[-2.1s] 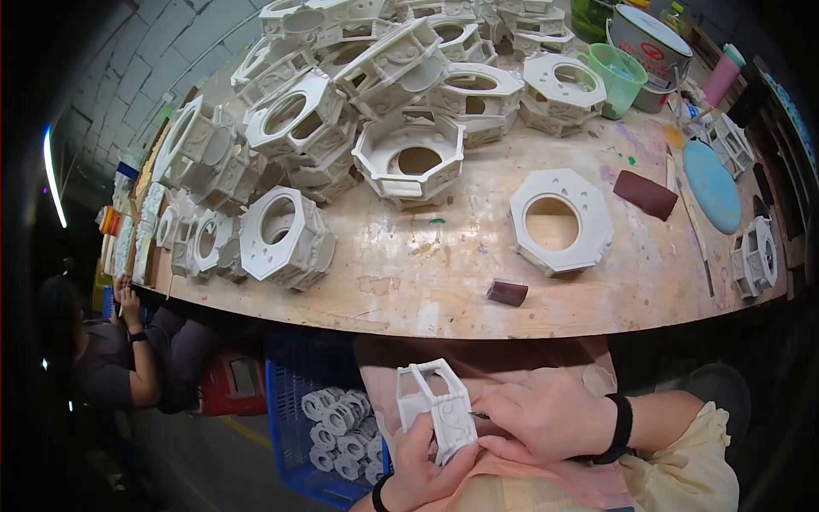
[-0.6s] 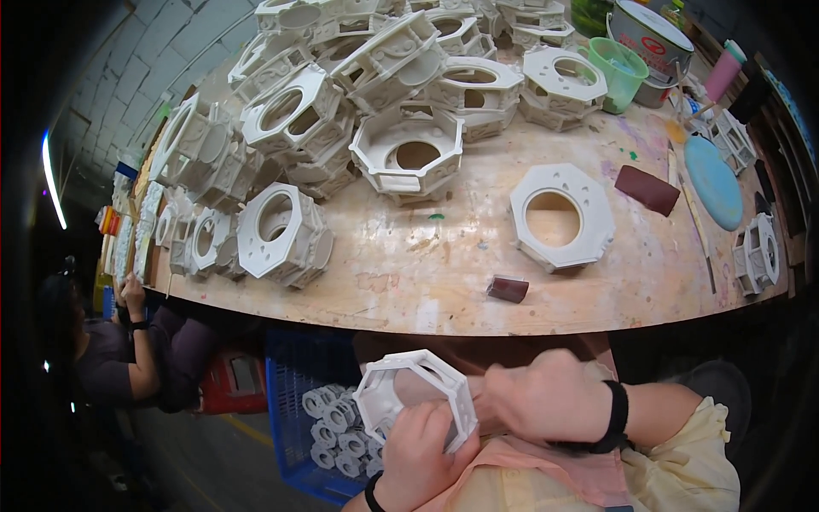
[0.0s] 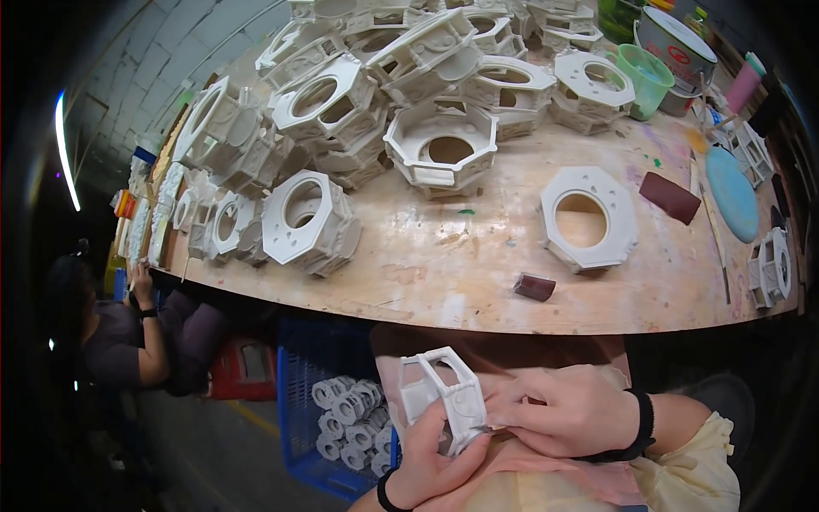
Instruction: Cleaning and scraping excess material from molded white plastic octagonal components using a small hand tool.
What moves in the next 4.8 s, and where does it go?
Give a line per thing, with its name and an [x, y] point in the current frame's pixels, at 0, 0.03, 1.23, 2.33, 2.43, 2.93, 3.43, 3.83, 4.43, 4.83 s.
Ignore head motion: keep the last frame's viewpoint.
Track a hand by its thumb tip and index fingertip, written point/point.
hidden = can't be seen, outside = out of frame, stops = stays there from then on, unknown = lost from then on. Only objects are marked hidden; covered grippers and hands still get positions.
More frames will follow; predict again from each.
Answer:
white octagonal molded component: [444, 397] [445, 397] [456, 401] [470, 423] [474, 424] [427, 419] [431, 423] [437, 392] [429, 391] [448, 406]
wood-handled scraping knife: [494, 428] [493, 429] hidden [516, 395] [514, 395] [490, 387] [481, 398] [502, 389] [493, 416] [485, 402]
left hand: [482, 436]/[468, 401] [484, 437]/[469, 401] [487, 446]/[474, 410] [485, 457]/[487, 408] [479, 459]/[487, 410] [391, 433]/[409, 397] [401, 438]/[424, 401] [348, 428]/[359, 422] [429, 425]/[453, 387] [451, 440]/[471, 404]
right hand: [518, 428]/[506, 418] [520, 428]/[507, 419] [532, 397]/[520, 388] [516, 428]/[486, 374] [513, 429]/[485, 386] [484, 424]/[468, 369] [472, 441]/[465, 400] [477, 419]/[478, 384] [473, 434]/[476, 405] [483, 415]/[499, 414]

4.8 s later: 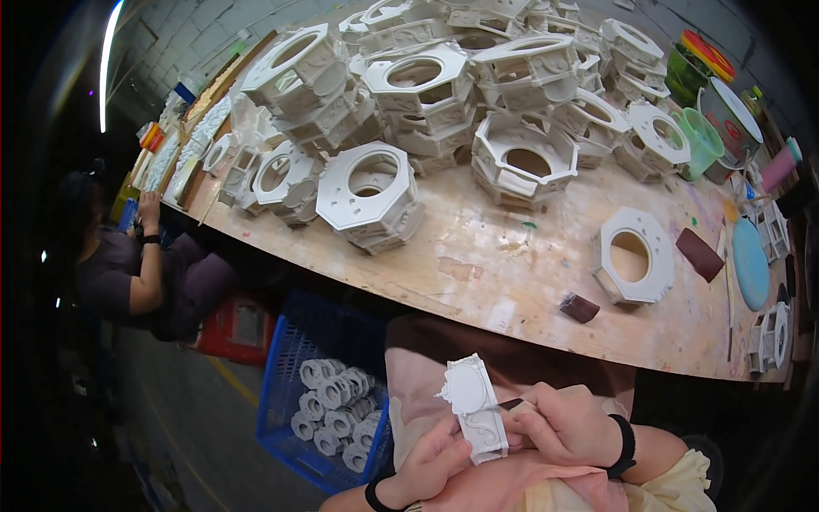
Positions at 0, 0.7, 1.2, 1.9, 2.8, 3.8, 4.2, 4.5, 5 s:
wood-handled scraping knife: [517, 407] [507, 419] [504, 432] [506, 420] [508, 418] [508, 421] [511, 424] [506, 423] [506, 429]
right hand: [514, 420]/[527, 421] [509, 428]/[521, 423] [510, 442]/[517, 443] [509, 427]/[523, 422] [509, 429]/[527, 419] [510, 427]/[526, 425] [512, 431]/[539, 421] [512, 434]/[533, 416] [513, 435]/[531, 417]

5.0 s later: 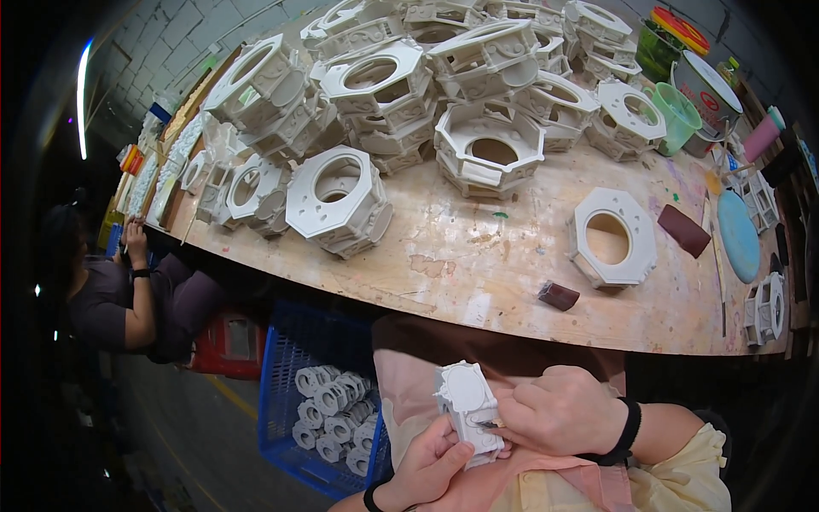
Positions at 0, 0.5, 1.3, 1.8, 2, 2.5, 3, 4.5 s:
white octagonal molded component: [468, 412] [470, 410] [462, 411] [463, 409] [454, 405] [430, 382] [286, 457] [439, 421]
wood-handled scraping knife: [493, 425] [496, 416] [500, 440] [629, 317] [654, 305] hidden hidden [637, 316]
small folded maroon sandpaper: [558, 296] [558, 296] [558, 296] [558, 296] [558, 296] [572, 297] [519, 330] [484, 431]
left hand: [468, 444]/[484, 414] [469, 442]/[483, 410] [457, 444]/[473, 405] [460, 438]/[482, 416] [444, 436]/[468, 399] [443, 404]/[443, 382] [294, 450]/[303, 452] [456, 455]/[455, 420]
right hand: [501, 430]/[516, 411] [504, 424]/[504, 400] [521, 438]/[505, 433] [625, 320]/[626, 309] [647, 310]/[649, 299] [579, 298]/[583, 274] [528, 324]/[518, 314] [472, 437]/[472, 421]

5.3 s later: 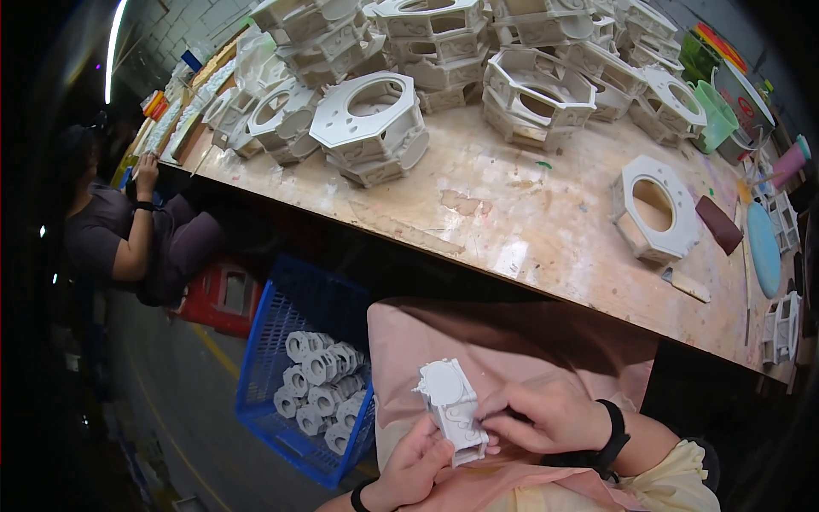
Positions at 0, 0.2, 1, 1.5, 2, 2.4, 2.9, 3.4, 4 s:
white octagonal molded component: [452, 408] [451, 407] [418, 394] [423, 394] [419, 394] [424, 394] [459, 400] [464, 392] [454, 399]
small folded maroon sandpaper: [496, 416] [511, 387] [484, 425] [484, 430] [491, 420] [493, 423] [481, 425] [485, 421] [490, 415]
left hand: [448, 435]/[467, 407] [457, 439]/[470, 403] [458, 441]/[450, 403] [453, 438]/[443, 400] [457, 440]/[452, 406] [458, 439]/[452, 402] [474, 448]/[476, 412] [496, 450]/[488, 388] [475, 442]/[466, 411]
right hand: [490, 422]/[485, 408] [501, 400]/[501, 375] [472, 436]/[466, 420] [480, 444]/[473, 425] [478, 432]/[476, 414] [479, 434]/[477, 417] [485, 438]/[476, 415] [491, 429]/[477, 421] [487, 426]/[482, 407]

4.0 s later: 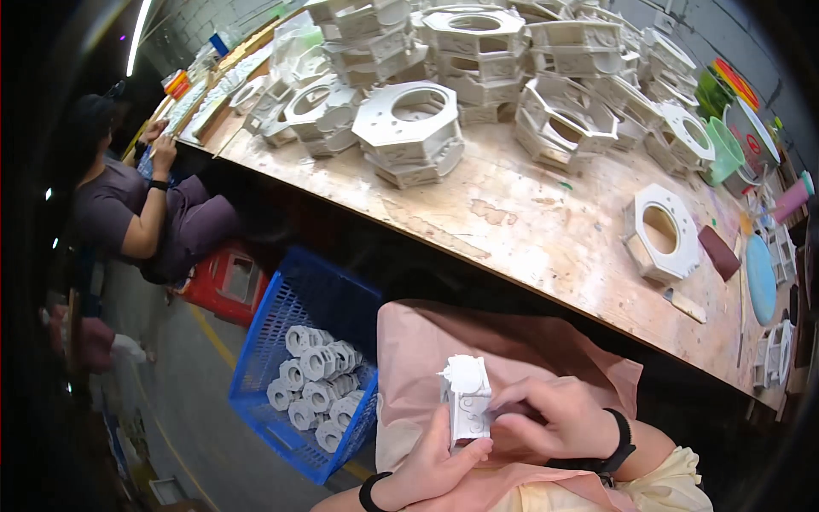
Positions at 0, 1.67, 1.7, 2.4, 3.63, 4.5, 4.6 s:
white octagonal molded component: [467, 399] [467, 391] [465, 392] [464, 400] [444, 391] hidden hidden
small folded maroon sandpaper: [509, 411] [540, 378] [542, 377] hidden [480, 409] hidden hidden
left hand: [484, 442]/[476, 412] [468, 415]/[477, 391] [466, 416]/[475, 390] [449, 424]/[471, 401] [476, 433]/[458, 401] [437, 414]/[426, 378] [466, 376]/[463, 342]
right hand: [502, 423]/[500, 404] [539, 379]/[529, 367] [538, 380]/[529, 368] [534, 381]/[524, 371] [473, 421]/[468, 403] [499, 383]/[491, 370] [510, 387]/[508, 378]

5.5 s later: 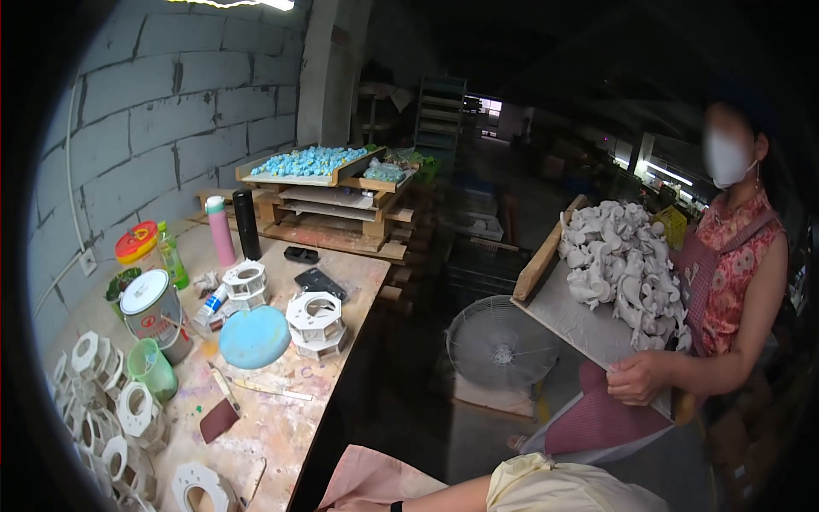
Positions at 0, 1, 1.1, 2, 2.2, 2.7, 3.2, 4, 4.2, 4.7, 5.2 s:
small folded maroon sandpaper: hidden hidden [356, 490] hidden hidden [433, 345] hidden hidden hidden [381, 472] hidden
right hand: outside outside [350, 495]/[346, 491] [469, 309]/[480, 284] [466, 305]/[478, 281] [427, 352]/[435, 337] [400, 430]/[399, 424] [401, 462]/[396, 462] [399, 466]/[393, 463] [377, 485]/[361, 480] outside/[310, 503]

